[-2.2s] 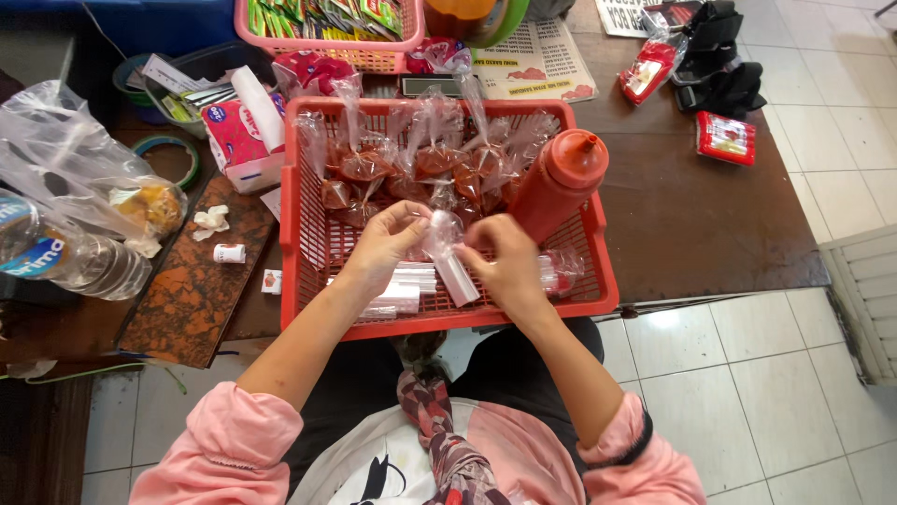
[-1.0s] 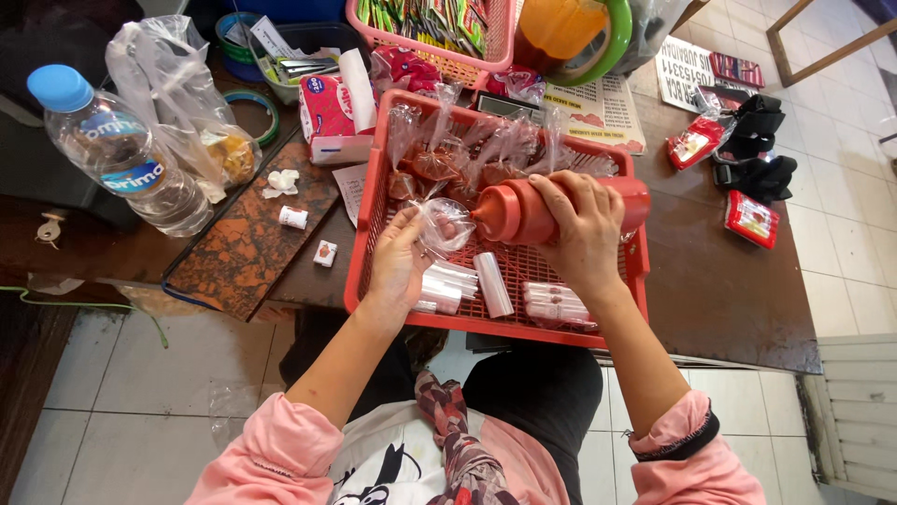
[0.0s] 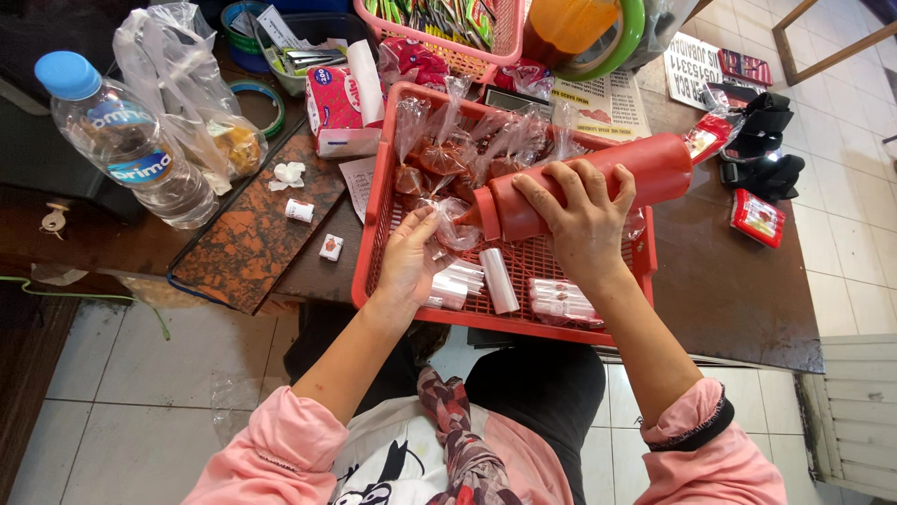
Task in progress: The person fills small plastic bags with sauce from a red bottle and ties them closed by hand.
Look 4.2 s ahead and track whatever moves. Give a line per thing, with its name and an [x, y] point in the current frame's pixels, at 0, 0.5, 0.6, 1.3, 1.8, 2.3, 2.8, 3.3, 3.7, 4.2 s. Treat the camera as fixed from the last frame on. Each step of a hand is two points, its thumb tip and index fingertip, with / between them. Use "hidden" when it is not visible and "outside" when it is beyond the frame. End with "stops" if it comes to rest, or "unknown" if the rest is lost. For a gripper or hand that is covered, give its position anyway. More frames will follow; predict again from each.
red squeeze sauce bottle: [580, 188] [584, 188] [582, 187] [582, 200] [614, 209] [634, 226] [645, 221] stops
small clear plastic bag: [451, 229] [451, 231] [451, 231] [453, 235] [503, 234] [501, 248] [501, 237] [503, 234] [526, 244] [522, 228]
left hand: [435, 214]/[432, 211] [437, 214]/[432, 214] [436, 214]/[431, 215] [444, 213]/[439, 213] [489, 214]/[487, 215] [492, 234]/[494, 230] [497, 226]/[488, 218] [510, 234]/[500, 223] [521, 238]/[517, 225] [502, 204]/[508, 189]
right hand: [547, 213]/[523, 176] [545, 209]/[522, 177] [547, 209]/[520, 177] [542, 216]/[527, 185] [581, 236]/[649, 178] [602, 235]/[667, 212] [554, 269]/[543, 258] [528, 235]/[514, 227] [523, 239]/[528, 228] [556, 223]/[551, 211]

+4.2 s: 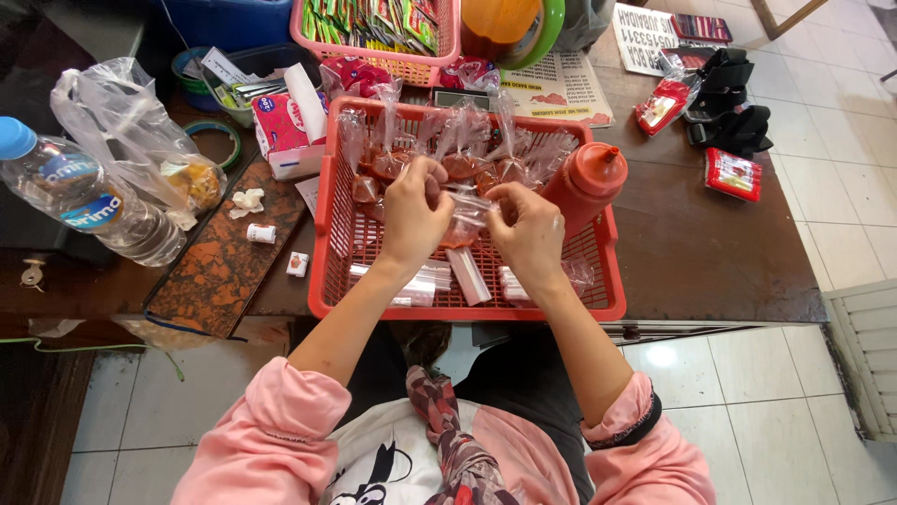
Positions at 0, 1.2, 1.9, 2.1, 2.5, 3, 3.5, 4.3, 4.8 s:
small clear plastic bag: [464, 220] [450, 230] [465, 212] [466, 203] [449, 227] [454, 220] [434, 239] [446, 245] [447, 174]
left hand: [443, 200]/[444, 185] [434, 193]/[442, 185] [442, 190]/[453, 156] [459, 182]/[467, 126] [477, 248]/[482, 264] [462, 208]/[457, 260] [454, 227]/[457, 228] [440, 225]/[438, 224] [436, 161]/[448, 154]
right hand: [494, 210]/[486, 200] [434, 245]/[434, 199] [490, 199]/[479, 181] [453, 230]/[449, 173] [429, 181]/[435, 179] [502, 114]/[510, 170] [392, 256]/[399, 186] [440, 215]/[444, 233] [436, 184]/[441, 191]

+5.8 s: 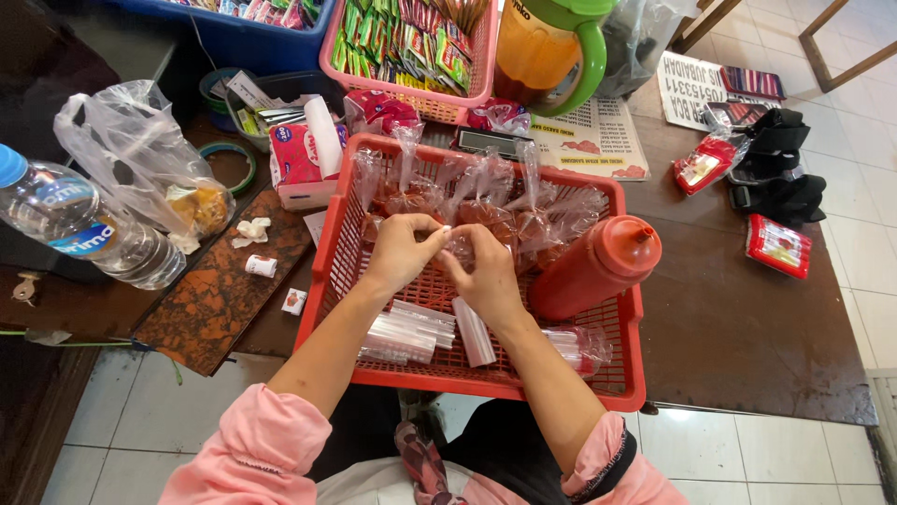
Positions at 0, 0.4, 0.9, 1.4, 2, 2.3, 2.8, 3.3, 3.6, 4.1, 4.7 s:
small clear plastic bag: [450, 245] [451, 249] [475, 254] [480, 260] [447, 238] [435, 252] [431, 253] [433, 253] [426, 257] [421, 247] [421, 247]
small clear plastic bag: hidden hidden hidden hidden hidden hidden [431, 317] [425, 315] [422, 305] [458, 256] [498, 247]
left hand: [448, 232]/[448, 235] [435, 236]/[452, 237] [466, 249]/[469, 250] [470, 264]/[469, 263] [451, 228]/[453, 229] [424, 214]/[422, 210] [432, 224]/[436, 227] [434, 228]/[437, 227] [440, 219]/[448, 253] [442, 318]/[442, 310] [477, 266]/[480, 260]
right hand: [440, 254]/[450, 237] [454, 236]/[460, 277] [481, 221]/[475, 258] [516, 211]/[503, 251] [442, 259]/[445, 228] [437, 257]/[447, 234] [434, 308]/[433, 302] [430, 309]/[432, 297] [429, 304]/[432, 295] [486, 229]/[471, 246] [561, 216]/[541, 227]

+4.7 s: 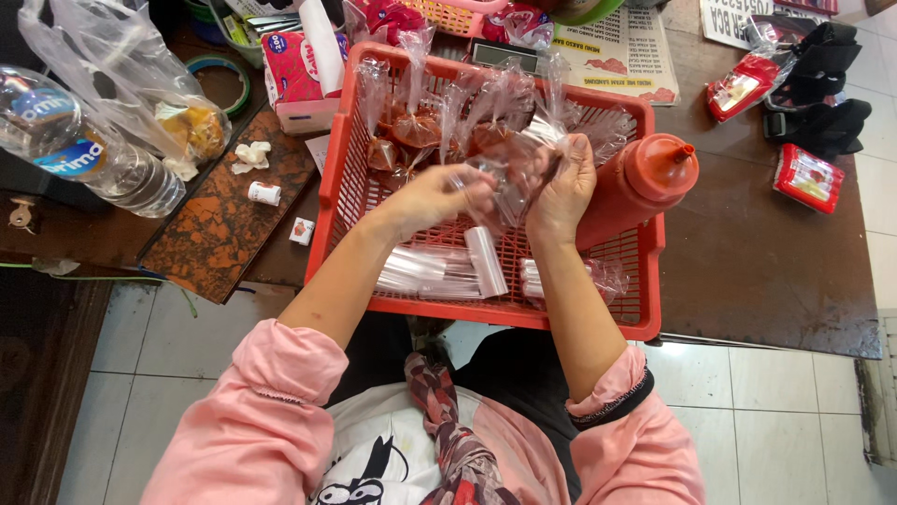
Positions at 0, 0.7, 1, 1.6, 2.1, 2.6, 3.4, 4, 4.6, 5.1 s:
small clear plastic bag: [516, 174] [499, 166] [473, 161] [456, 188] [464, 194] [479, 182] [465, 182] [463, 167] stops
left hand: [493, 194]/[496, 189] [454, 145]/[450, 147] [421, 116]/[431, 139] [465, 143]/[447, 155] [477, 152]/[453, 187] [485, 164]/[474, 171] [453, 177]/[457, 153] [425, 160]/[435, 150] [435, 160]/[431, 133] [438, 169]/[445, 135]
right hand: [585, 140]/[562, 152] [587, 139]/[564, 153] [527, 144]/[526, 124] [486, 157]/[474, 160] [474, 164]/[484, 155] [474, 162]/[500, 145] [464, 181]/[475, 149] [486, 168]/[500, 154] [461, 190]/[486, 152] [482, 178]/[490, 162]

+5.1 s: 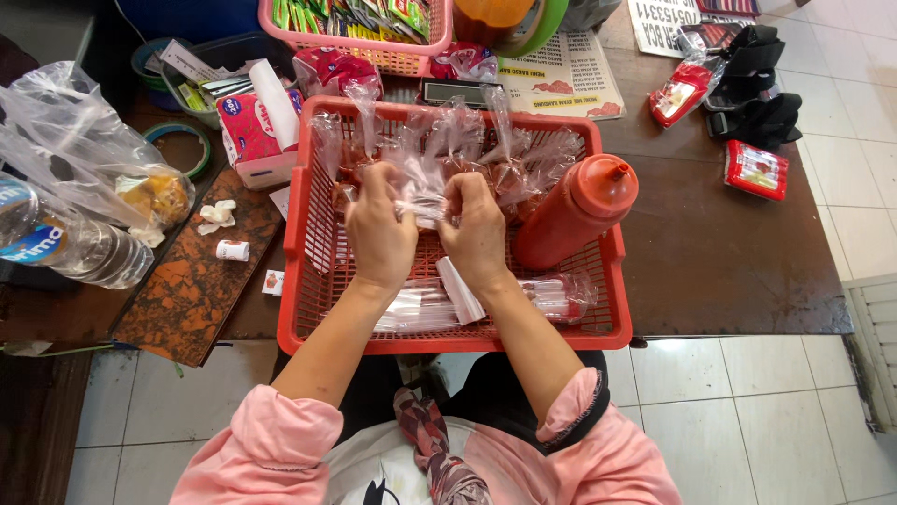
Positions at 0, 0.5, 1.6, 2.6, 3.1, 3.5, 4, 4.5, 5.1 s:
red squeeze sauce bottle: [577, 212] [577, 212] [577, 212] [577, 212] [577, 212] [577, 212] [577, 212] [577, 212] [528, 204]
small clear plastic bag: [423, 206] [446, 215] [430, 205] [420, 203] [435, 186] [442, 193] [454, 216] [508, 257] [392, 230]
left hand: [400, 210]/[402, 179] [420, 199]/[417, 176] [417, 200]/[406, 165] [385, 196]/[382, 148] [441, 203]/[437, 181] [422, 204]/[427, 183] [445, 203]/[448, 197] [499, 246]/[496, 239] [383, 225]/[380, 224]
right hand: [444, 212]/[449, 197] [467, 187]/[462, 172] [443, 203]/[448, 174] [448, 213]/[455, 192] [445, 198]/[432, 195] [442, 207]/[437, 204] [460, 232]/[449, 236] [541, 256]/[618, 239] [493, 246]/[549, 182]

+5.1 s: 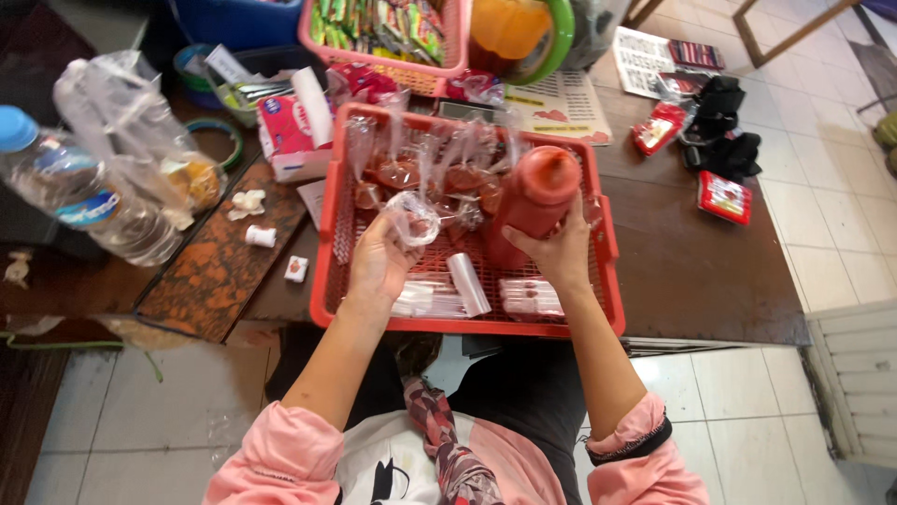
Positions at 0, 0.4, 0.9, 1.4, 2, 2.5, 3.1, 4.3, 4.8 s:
red squeeze sauce bottle: [534, 203] [512, 200] [523, 183] [524, 181] [528, 191] [527, 206] [583, 216] [600, 196] [600, 196]
small clear plastic bag: [412, 220] [405, 224] [407, 226] [406, 229] [413, 233] [447, 229] [473, 244] [481, 247] [493, 213]
left hand: [404, 215]/[401, 215] [397, 220]/[390, 219] [395, 216]/[389, 224] [395, 216]/[387, 224] [400, 217]/[398, 223] [431, 217]/[440, 220] [468, 239]/[463, 237] [479, 241]/[478, 236] [464, 185]/[461, 156]
right hand: [504, 236]/[555, 183] [500, 236]/[482, 172] [497, 209]/[468, 171] [499, 205]/[466, 171] [506, 216]/[474, 177] [516, 242]/[544, 176] [547, 232]/[623, 196] [491, 236]/[492, 220] [523, 200]/[503, 182]

